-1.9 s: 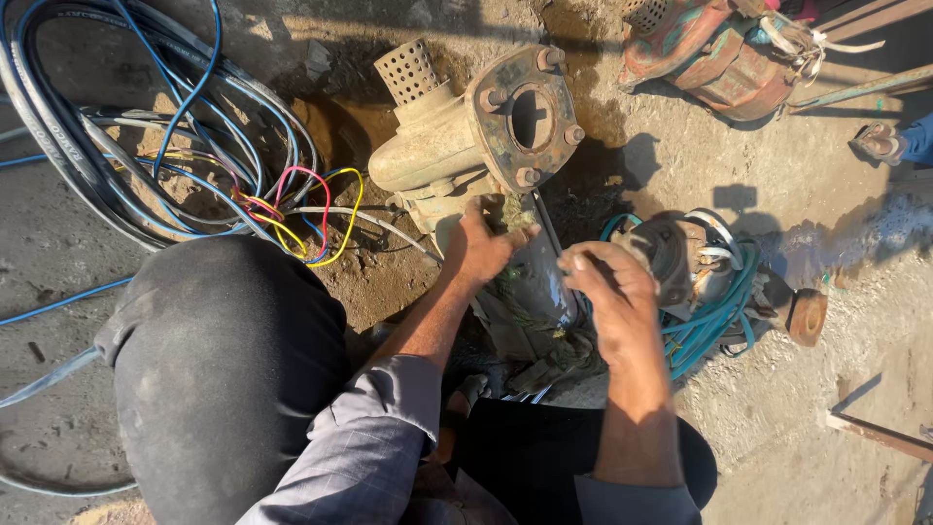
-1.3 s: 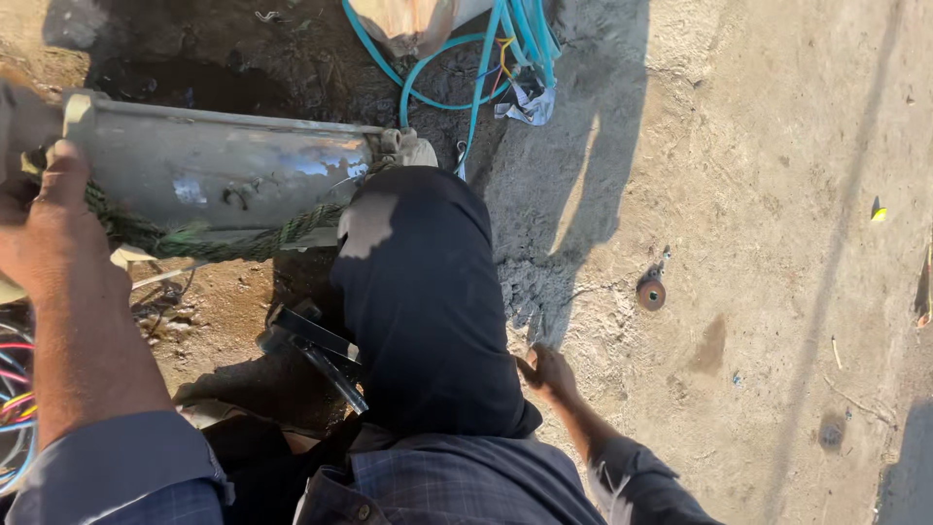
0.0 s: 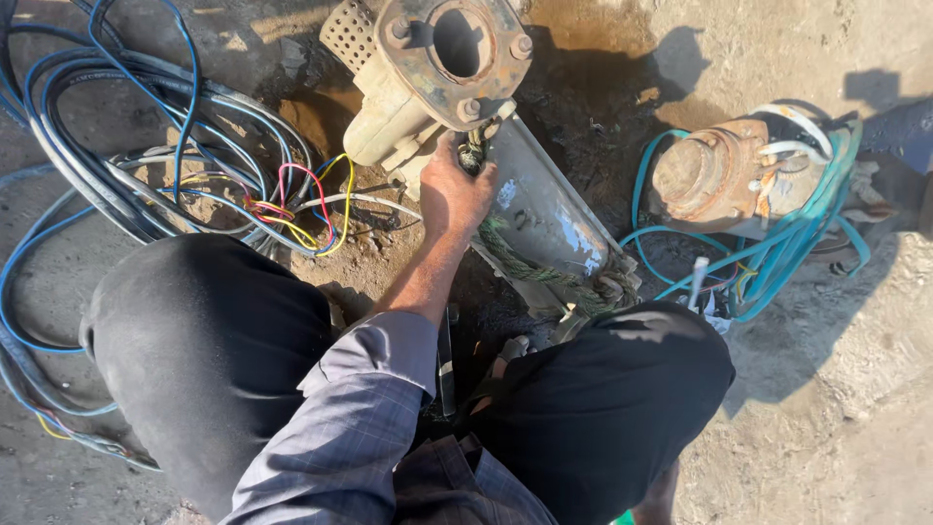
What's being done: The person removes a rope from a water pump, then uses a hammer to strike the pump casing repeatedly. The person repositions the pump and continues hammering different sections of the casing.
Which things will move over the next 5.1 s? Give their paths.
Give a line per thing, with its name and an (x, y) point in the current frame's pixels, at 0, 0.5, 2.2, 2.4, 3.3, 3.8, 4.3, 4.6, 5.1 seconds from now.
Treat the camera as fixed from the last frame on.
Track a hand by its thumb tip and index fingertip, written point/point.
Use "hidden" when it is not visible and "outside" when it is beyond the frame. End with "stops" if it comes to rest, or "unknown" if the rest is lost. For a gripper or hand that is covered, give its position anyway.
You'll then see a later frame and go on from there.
green twisted rope: (513, 260) (505, 229) (523, 229) (561, 214) (535, 200) (537, 170) (547, 191) (502, 185) (539, 208)
long green-handled screwdriver: (624, 518) (616, 253) outside (781, 46) (529, 337) (531, 334) (514, 352) (457, 344) (638, 318)
left hand: (492, 165)/(458, 133) (482, 155)/(476, 140) (531, 209)/(501, 179) (570, 219)/(542, 190) (497, 151)/(523, 166) (546, 189)/(509, 169) (509, 140)/(525, 169) (452, 141)/(478, 171) (514, 188)/(500, 175)
right hand: (627, 421)/(626, 440) (627, 264)/(643, 287) outside (731, 68)/(773, 41) (520, 258)/(508, 283) (522, 255)/(519, 276) (498, 210)/(473, 225) (470, 200)/(452, 219) (555, 256)/(554, 238)

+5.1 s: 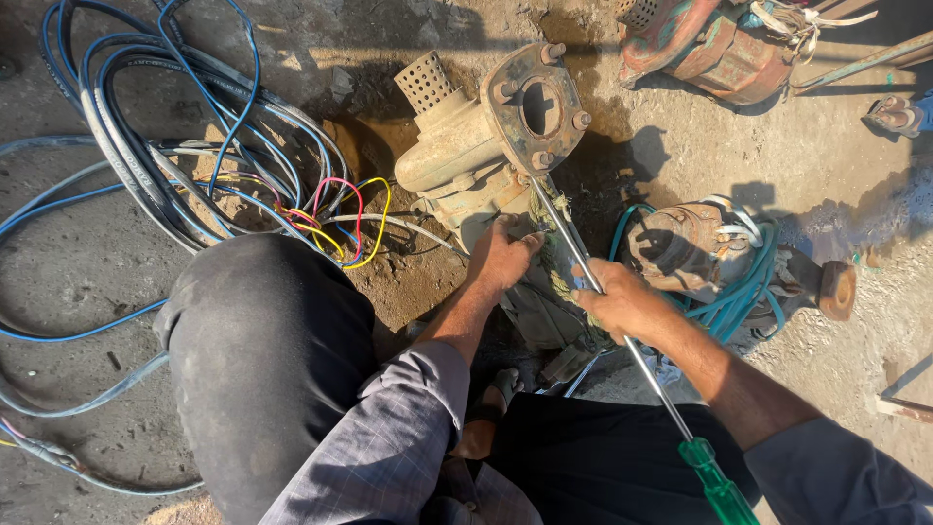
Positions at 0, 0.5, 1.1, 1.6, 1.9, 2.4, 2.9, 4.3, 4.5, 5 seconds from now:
green twisted rope: (555, 255) (577, 253) (593, 234) (528, 279) (529, 279) (544, 251) (540, 247) (552, 237) (553, 244) (544, 239)
long green-handled screwdriver: (639, 354) (671, 172) (781, 267) (654, 275) (676, 297) (663, 264) (669, 223) (684, 49) (641, 40) (625, 51)
left hand: (540, 235)/(521, 222) (566, 245)/(544, 214) (604, 208)/(586, 172) (522, 229)/(508, 233) (517, 237)/(487, 204) (551, 243)/(541, 219) (554, 262)/(554, 251) (557, 267)/(540, 233) (557, 268)/(549, 242) (551, 263)/(536, 240)
right hand: (572, 297)/(569, 282) (641, 172)/(647, 168) (755, 257)/(759, 250) (637, 265)/(654, 271) (618, 261)/(636, 272) (608, 255)/(637, 266) (610, 208)/(625, 200) (639, 94)/(638, 82) (621, 87)/(623, 70) (604, 49)/(587, 65)

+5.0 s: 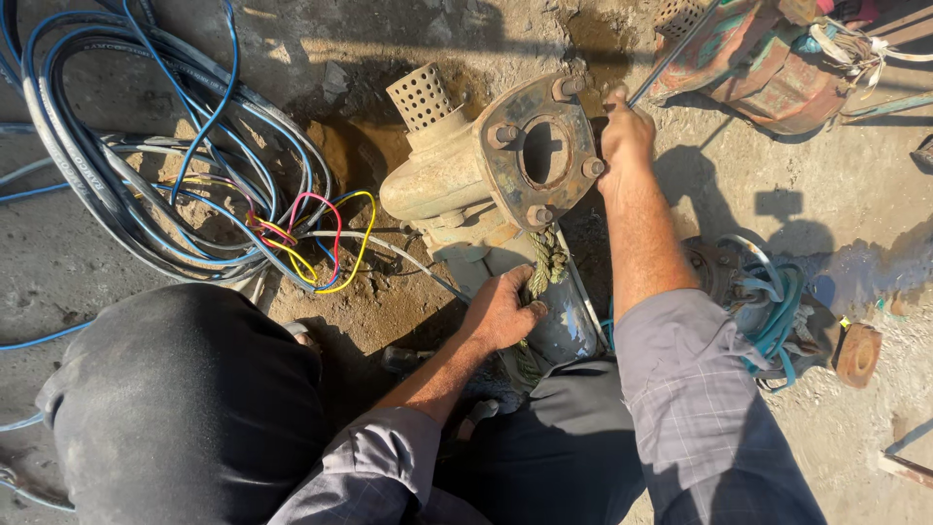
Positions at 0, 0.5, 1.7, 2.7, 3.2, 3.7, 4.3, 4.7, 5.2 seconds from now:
green twisted rope: (541, 277) (523, 325) (536, 316) (554, 328) (553, 308) (562, 344) (568, 334) (563, 283) (576, 279)
long green-handled screwdriver: (656, 76) (795, 251) hidden hidden hidden hidden hidden hidden hidden
left hand: (544, 306)/(533, 276) (518, 255)/(523, 208) (510, 223)/(510, 228) (538, 223)/(536, 242) (525, 202)/(554, 217) (532, 233)/(568, 245) (519, 213)/(538, 228) (516, 207)/(521, 225) (527, 197)/(513, 214)
right hand: (631, 72)/(610, 86) (784, 263)/(780, 268) (682, 307)/(686, 293) (550, 213)/(555, 225) (544, 212)/(559, 217) (549, 236)/(551, 217) (558, 232)/(556, 215) (558, 226)/(560, 219) (569, 234)/(588, 230)

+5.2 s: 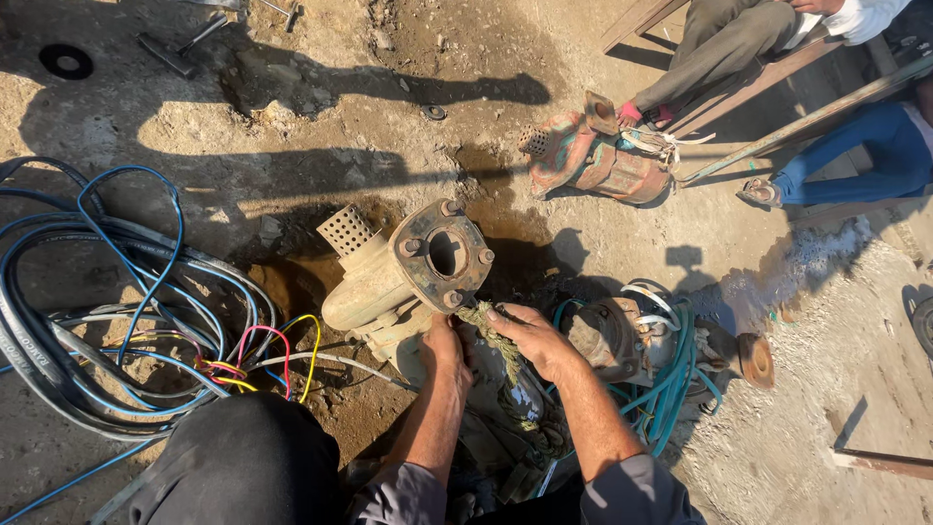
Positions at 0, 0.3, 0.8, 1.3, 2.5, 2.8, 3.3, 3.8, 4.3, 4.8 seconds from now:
green twisted rope: (506, 350) (503, 349) (508, 361) (470, 350) (510, 398) (505, 362) (504, 366) (510, 373) (512, 389) (482, 324)
left hand: (446, 292)/(441, 308) (452, 289)/(456, 293) (446, 293)/(473, 291) (448, 302)/(462, 324) (445, 324)/(454, 329) (443, 324)/(453, 331) (436, 315)/(455, 326) (449, 327)/(463, 333) (443, 324)/(460, 334) (447, 303)/(457, 319)
right hand: (490, 314)/(508, 308) (474, 352)/(472, 318) (477, 323)/(491, 305) (481, 327)/(479, 321) (457, 300)/(458, 303) (461, 301)/(476, 303) (458, 307)/(461, 305) (451, 319)/(460, 301) (458, 318)/(464, 303) (478, 327)/(474, 309)

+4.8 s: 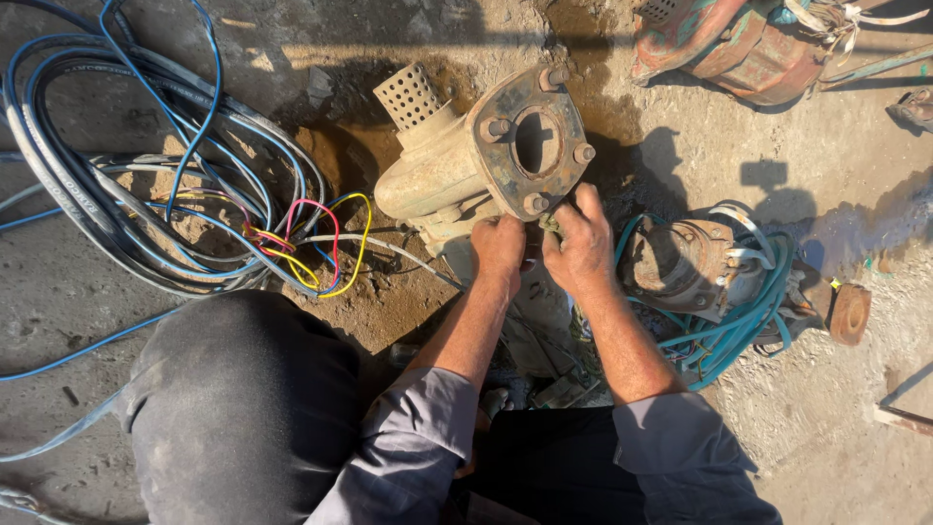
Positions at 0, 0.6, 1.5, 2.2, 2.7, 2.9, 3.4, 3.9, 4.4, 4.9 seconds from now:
green twisted rope: (554, 230) (586, 275) (586, 280) (561, 232) (579, 285) (586, 297) (563, 236) (558, 272) (560, 219) (554, 240)
left hand: (517, 200)/(524, 219) (519, 197)/(540, 209) (519, 212)/(548, 204) (525, 222)/(528, 201) (528, 222)/(517, 186) (524, 226)/(518, 191) (529, 222)/(535, 210) (513, 225)/(516, 210) (493, 220)/(492, 206) (498, 225)/(497, 226)
right hand: (550, 233)/(549, 211) (570, 303)/(576, 291) (537, 236)/(555, 203) (543, 239)/(556, 221) (536, 209)/(545, 215) (533, 209)/(557, 178) (537, 232)/(559, 225) (528, 223)/(539, 215) (520, 219)/(542, 226) (559, 231)/(555, 212)

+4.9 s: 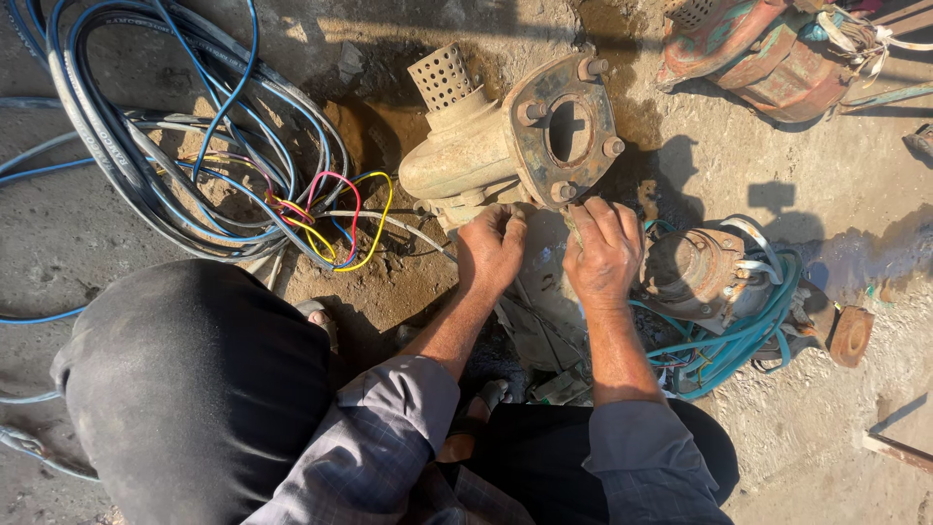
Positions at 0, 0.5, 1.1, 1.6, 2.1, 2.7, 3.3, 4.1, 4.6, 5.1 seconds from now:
green twisted rope: (573, 233) (750, 392) (643, 407) (580, 389) (630, 415) (698, 436) (664, 400) (651, 388) (748, 404) (805, 441)
left hand: (519, 215)/(517, 215) (673, 391)/(714, 329) (638, 365)/(636, 348) (538, 401)/(523, 384) (550, 418)/(541, 421) (564, 402)/(562, 377) (624, 349)/(619, 331) (602, 432)/(629, 413) (651, 347)/(666, 336) (645, 358)/(660, 334)
right hand: (579, 225)/(578, 206) (773, 417)/(782, 387) (722, 395)/(706, 369) (587, 410)/(593, 350) (675, 432)/(656, 413) (732, 453)/(740, 439) (696, 486)/(697, 468) (649, 377)/(682, 349) (811, 420)/(834, 418) (840, 417)/(805, 404)

